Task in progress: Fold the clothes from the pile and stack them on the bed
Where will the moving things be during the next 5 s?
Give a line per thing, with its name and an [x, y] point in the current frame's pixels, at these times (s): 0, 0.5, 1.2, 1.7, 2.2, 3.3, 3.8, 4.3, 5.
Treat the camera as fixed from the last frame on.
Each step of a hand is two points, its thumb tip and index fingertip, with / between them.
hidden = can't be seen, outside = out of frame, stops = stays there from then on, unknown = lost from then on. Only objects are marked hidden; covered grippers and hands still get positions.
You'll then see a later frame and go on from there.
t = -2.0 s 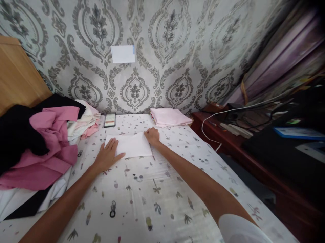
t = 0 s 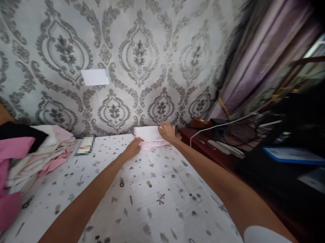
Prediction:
folded white garment: [150, 134] [157, 133] [152, 135] stops
white T-shirt: outside outside outside outside hidden [85, 142] [108, 186] [103, 209] [113, 204]
left hand: [141, 146]/[146, 142] [133, 184]/[139, 177] outside outside unknown
right hand: [161, 127]/[160, 124] [145, 134]/[146, 131] [92, 209]/[90, 199] [89, 222]/[86, 212] [83, 226]/[84, 215] [159, 137]/[161, 136] [173, 204]/[163, 199] [200, 232]/[192, 232] [172, 228]/[172, 229]

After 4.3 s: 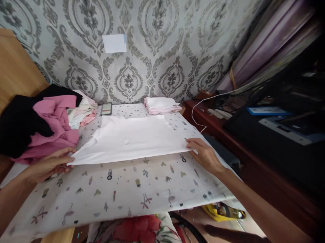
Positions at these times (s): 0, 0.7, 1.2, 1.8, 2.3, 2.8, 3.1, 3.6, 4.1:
white T-shirt: [131, 140] [135, 142] [133, 157] [134, 157] [139, 156] [134, 158] [129, 155] stops
left hand: [78, 159]/[76, 154] [106, 144]/[105, 141] [102, 126]/[99, 130] [106, 113]/[108, 107] [103, 121]/[100, 119] [96, 126]/[97, 126] [107, 117]/[105, 118] [103, 118]/[105, 116] [101, 129]/[100, 126]
right hand: [190, 148]/[185, 149] [173, 148]/[174, 149] [166, 141]/[167, 145] [152, 123]/[150, 120] [162, 121]/[160, 118] [133, 116]/[134, 120] [117, 118]/[121, 116] [124, 116]/[122, 111] [148, 128]/[147, 123]

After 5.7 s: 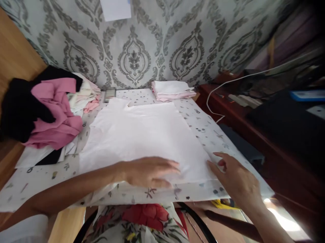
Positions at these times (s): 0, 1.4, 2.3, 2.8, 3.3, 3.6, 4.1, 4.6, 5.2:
white T-shirt: [140, 138] [147, 147] [144, 152] [146, 152] [139, 155] [140, 154] [139, 156] [142, 154] [136, 153]
left hand: [172, 184]/[181, 172] [115, 103]/[112, 102] [107, 138]/[104, 138] [115, 137]/[118, 134] unknown
right hand: [209, 160]/[212, 154] [162, 105]/[158, 104] [177, 120]/[173, 121] [180, 122]/[176, 120] [133, 137]/[120, 134] [133, 134]/[131, 136] [136, 137]/[134, 138] [114, 148]/[112, 144] [157, 122]/[154, 124]

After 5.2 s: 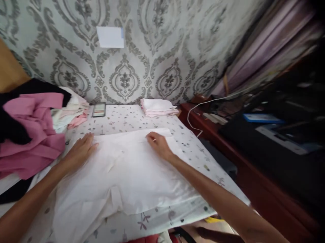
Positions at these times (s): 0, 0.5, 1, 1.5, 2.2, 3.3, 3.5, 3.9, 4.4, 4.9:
white T-shirt: [127, 172] [135, 170] [133, 173] [133, 170] [130, 170] [134, 165] [130, 156] [132, 157] [134, 160] [137, 157]
left hand: [96, 144]/[93, 135] [143, 142]/[143, 133] [111, 134]/[110, 127] [115, 141]/[117, 140] [102, 187]/[98, 188] [80, 168]/[78, 165] unknown
right hand: [148, 139]/[145, 140] [167, 135]/[164, 133] [157, 132]/[157, 126] [145, 141]/[141, 136] [153, 180]/[149, 170] [187, 167]/[187, 168] [178, 154]/[182, 158] [182, 157]/[182, 154] [109, 169]/[103, 151] [115, 155]/[114, 152]

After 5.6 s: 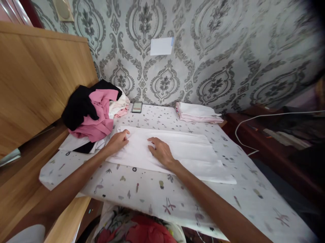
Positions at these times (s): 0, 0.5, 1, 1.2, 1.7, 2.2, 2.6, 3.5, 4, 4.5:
white T-shirt: [170, 152] [170, 151] [169, 153] [168, 153] [158, 150] [157, 149] [154, 149] [157, 149] [157, 150] [160, 149]
left hand: [127, 141]/[130, 135] [137, 158]/[138, 145] [114, 138]/[115, 135] [117, 143]/[118, 144] [154, 158]/[158, 154] [169, 171]/[176, 162] [209, 162]/[209, 160] [215, 161]/[214, 164] [217, 159]/[215, 161] [188, 167]/[190, 157]
right hand: [151, 145]/[147, 141] [142, 156]/[138, 145] [149, 150]/[145, 143] [160, 151]/[155, 144] [219, 167]/[215, 158] [239, 172]/[234, 175] [222, 180]/[226, 175] [233, 183]/[234, 183] [239, 180]/[234, 179] [207, 175]/[205, 160]

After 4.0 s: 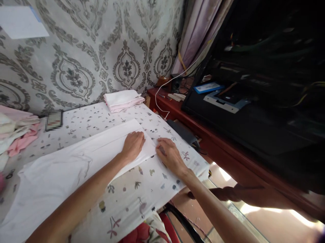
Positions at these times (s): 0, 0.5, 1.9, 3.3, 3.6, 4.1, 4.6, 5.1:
white T-shirt: [89, 165] [92, 162] [94, 166] [79, 172] [73, 176] [76, 176] [79, 173] [79, 171]
left hand: [143, 139]/[143, 141] [121, 164]/[122, 152] [131, 123]/[136, 119] [77, 144]/[82, 142] [79, 142]/[87, 135] [101, 147]/[105, 136] [107, 134]/[110, 127] [96, 134]/[96, 132]
right hand: [158, 148]/[156, 149] [140, 158]/[136, 145] [153, 148]/[156, 150] [91, 188]/[91, 195] [71, 201]/[71, 184] [86, 181]/[86, 162] [106, 181]/[107, 163] [116, 165]/[124, 167]

